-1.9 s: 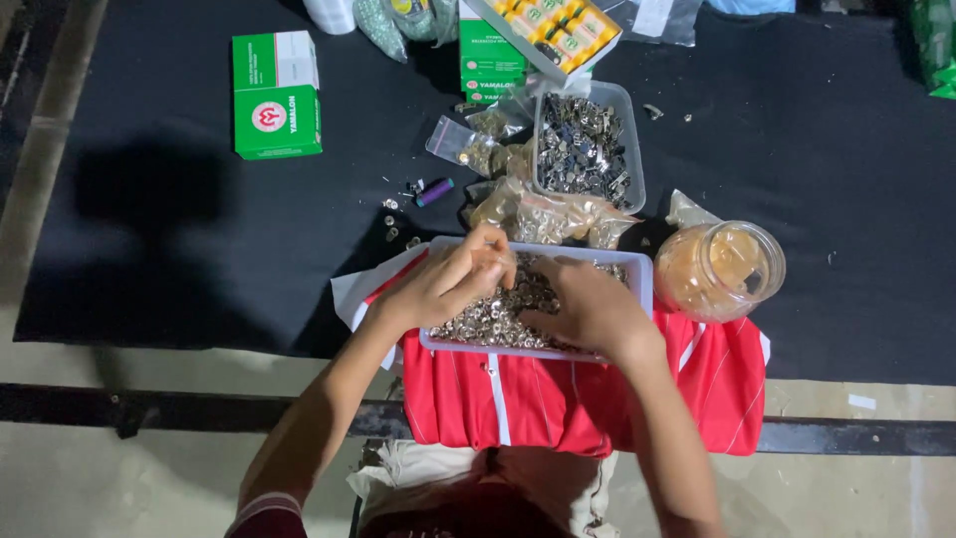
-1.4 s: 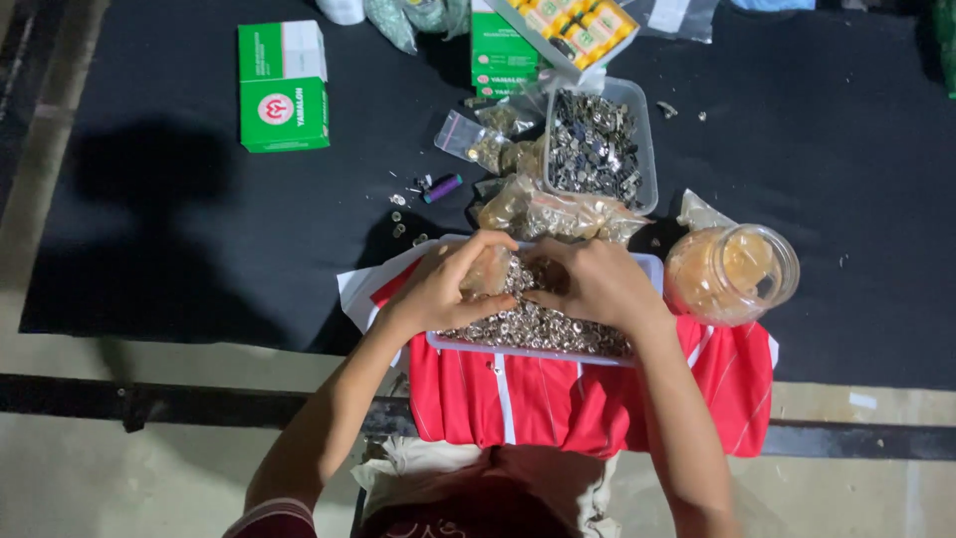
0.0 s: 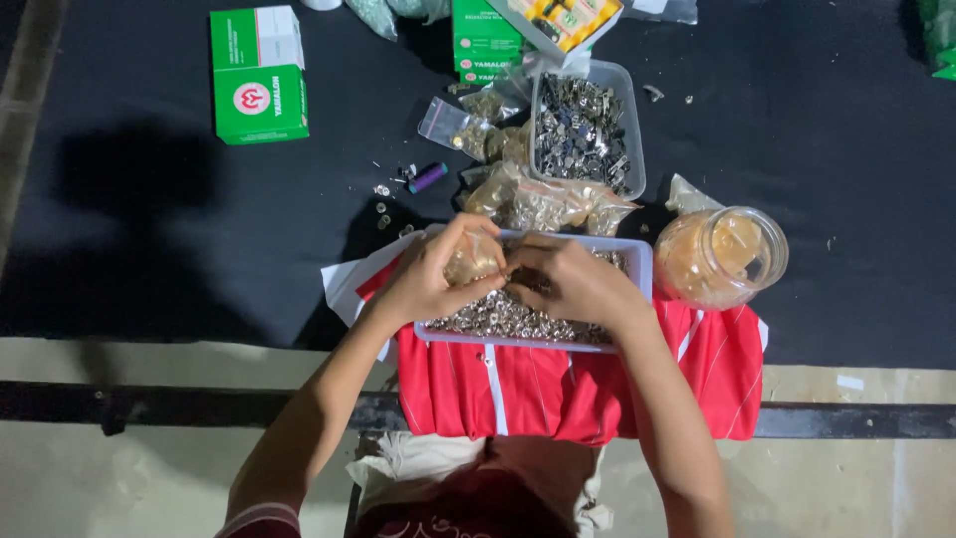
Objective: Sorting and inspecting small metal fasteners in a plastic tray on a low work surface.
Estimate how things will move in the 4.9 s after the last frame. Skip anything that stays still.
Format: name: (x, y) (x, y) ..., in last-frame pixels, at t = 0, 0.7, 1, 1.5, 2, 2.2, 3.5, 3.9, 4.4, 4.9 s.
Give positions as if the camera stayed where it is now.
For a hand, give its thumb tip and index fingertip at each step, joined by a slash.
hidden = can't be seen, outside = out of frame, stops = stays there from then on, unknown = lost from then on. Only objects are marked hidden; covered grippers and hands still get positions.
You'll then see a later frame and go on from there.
small clear plastic bag of fasteners: (474, 259) (485, 256) (486, 262) (488, 268) (464, 254) (422, 240) (447, 233) (457, 240) (470, 251) (484, 251)
left hand: (506, 281)/(499, 239) (512, 275)/(506, 244) (512, 286)/(506, 251) (517, 289)/(499, 248) (485, 261)/(484, 227) (431, 227)/(436, 206) (465, 246)/(451, 202) (470, 246)/(483, 224) (458, 245)/(502, 222) (491, 257)/(508, 225)
right hand: (510, 288)/(505, 276) (520, 280)/(511, 275) (521, 269)/(514, 263) (513, 267)/(501, 256) (520, 259)/(516, 257) (495, 296)/(493, 279) (503, 314)/(495, 294) (498, 318)/(492, 309) (498, 314)/(492, 311) (512, 283)/(510, 279)

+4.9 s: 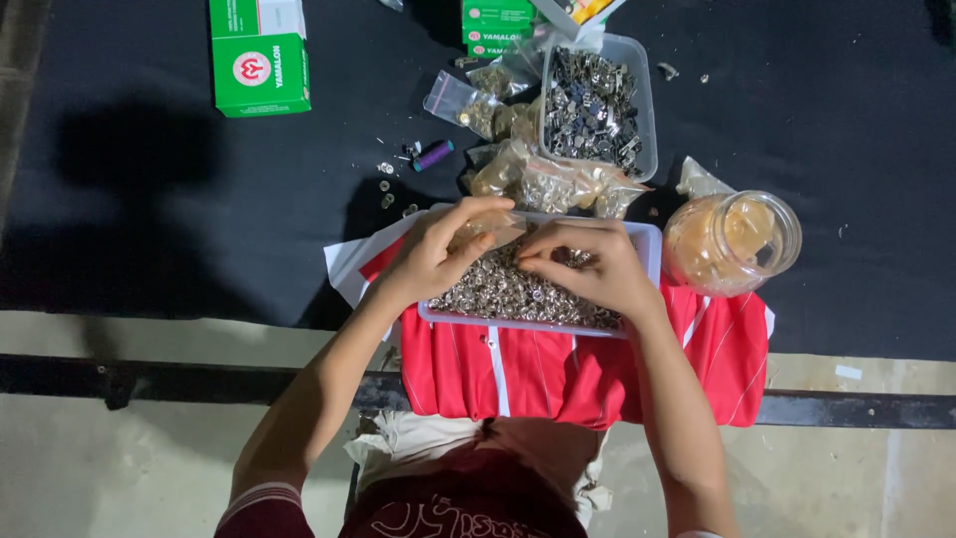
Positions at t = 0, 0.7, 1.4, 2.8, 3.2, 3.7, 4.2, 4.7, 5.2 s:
small clear plastic bag of fasteners: (488, 232) (469, 214) (482, 232) (486, 228) (484, 220) (492, 224) (492, 221) (485, 227) (494, 230)
left hand: (495, 237)/(513, 205) (488, 231)/(493, 191) (506, 246)/(513, 209) (499, 234)/(511, 203) (499, 233)/(487, 230) (509, 241)/(485, 244) (506, 238)/(493, 213) stops
right hand: (517, 264)/(514, 260) (515, 271)/(518, 250) (520, 240)/(511, 234) (505, 272)/(504, 258) (506, 282)/(503, 275) (507, 283)/(502, 269) (506, 287)/(508, 271) (547, 276)/(553, 265) (557, 273)/(555, 254)

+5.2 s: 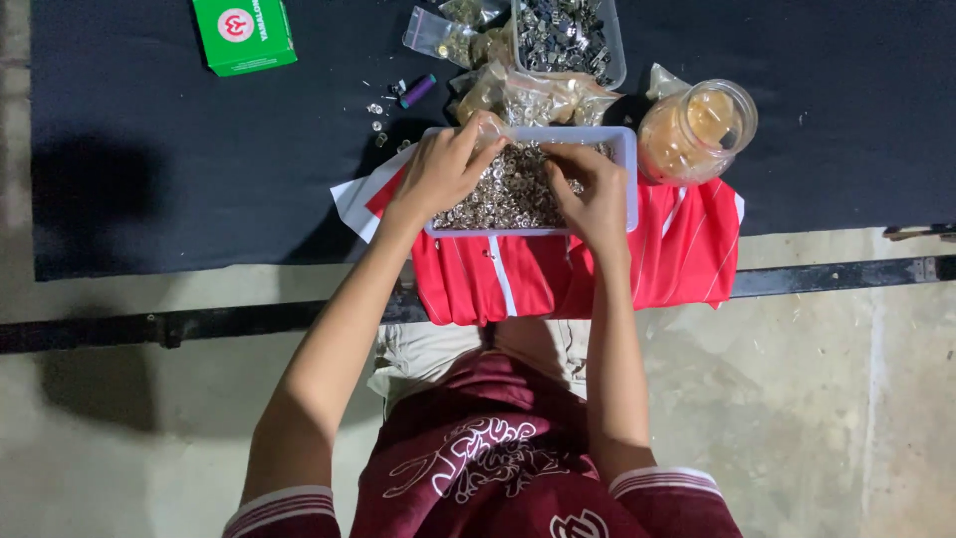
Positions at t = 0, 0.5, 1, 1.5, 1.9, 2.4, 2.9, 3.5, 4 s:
small clear plastic bag of fasteners: (490, 133) (491, 127) (510, 145) (523, 180) (484, 145) (478, 157) (505, 177) (453, 142) (454, 134)
left hand: (500, 147)/(490, 119) (504, 140)/(493, 108) (532, 168)/(517, 131) (532, 190)/(539, 150) (500, 157)/(492, 157) (499, 158)/(472, 153) (518, 190)/(517, 155) (477, 147)/(438, 112) (473, 138)/(453, 120)
right hand: (549, 164)/(545, 146) (553, 153)/(549, 138) (566, 151)/(564, 145) (543, 174)/(537, 164) (553, 156)/(547, 143) (521, 188)/(522, 173) (535, 153)/(548, 136) (494, 193)/(498, 157) (483, 205)/(487, 164)

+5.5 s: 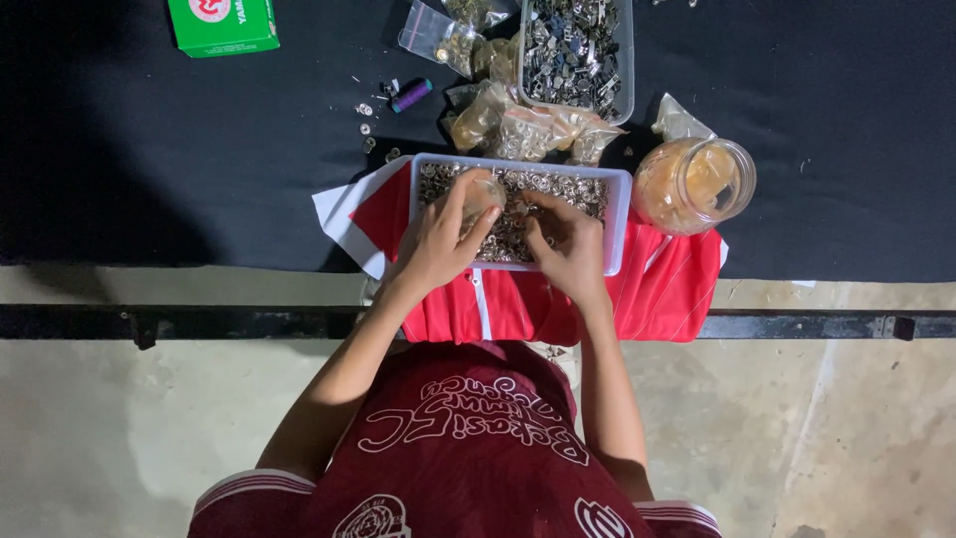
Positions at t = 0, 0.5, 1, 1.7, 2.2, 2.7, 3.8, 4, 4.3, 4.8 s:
small clear plastic bag of fasteners: (482, 197) (485, 211) (493, 221) (480, 197) (485, 199) (479, 195) (484, 206) (473, 199) (478, 196) (489, 214)
left hand: (495, 212)/(487, 176) (506, 228)/(496, 183) (505, 235)/(506, 201) (496, 202)/(488, 169) (504, 219)/(491, 186) (488, 205)/(491, 176) (491, 214)/(490, 187) (477, 203)/(476, 176) (481, 203)/(480, 176) (497, 227)/(504, 190)
right hand: (528, 220)/(524, 192) (529, 210)/(536, 196) (527, 215)/(528, 209) (531, 213)/(528, 202) (494, 245)/(497, 212) (532, 228)/(515, 206) (528, 222)/(518, 210) (530, 221)/(529, 196) (547, 216)/(542, 185) (507, 241)/(514, 197)

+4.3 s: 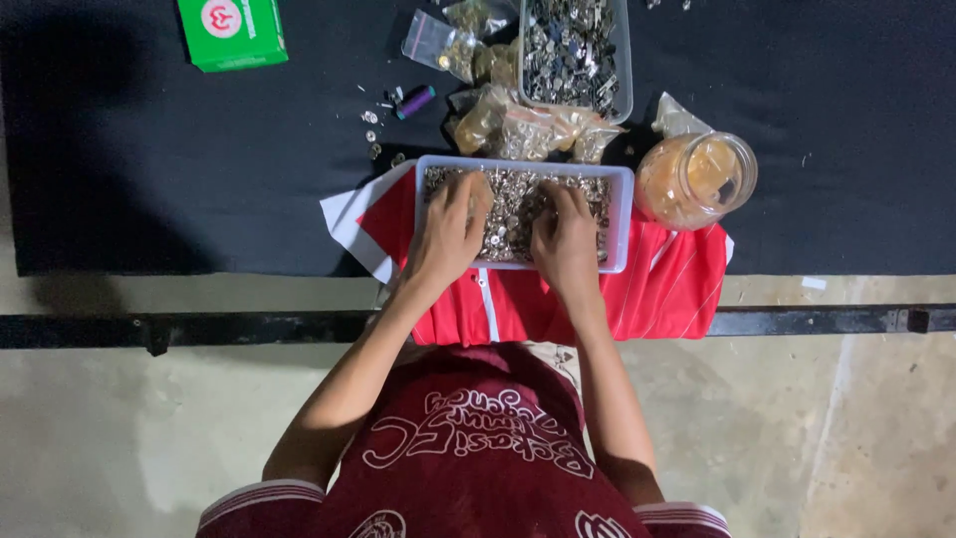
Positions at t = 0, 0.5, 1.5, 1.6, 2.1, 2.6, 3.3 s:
small clear plastic bag of fasteners: (478, 197) (489, 214) (486, 218) (486, 218) (485, 218) (481, 214) (488, 232)
left hand: (480, 204)/(479, 177) (497, 226)/(503, 190) (496, 226)/(502, 196) (496, 227)/(503, 199) (492, 228)/(501, 202) (490, 219)/(494, 187) (491, 246)/(501, 216)
right hand: (546, 215)/(540, 185) (507, 239)/(513, 196) (514, 224)/(514, 205) (514, 227)/(513, 206) (519, 224)/(516, 209) (514, 237)/(510, 215) (504, 234)/(505, 230)

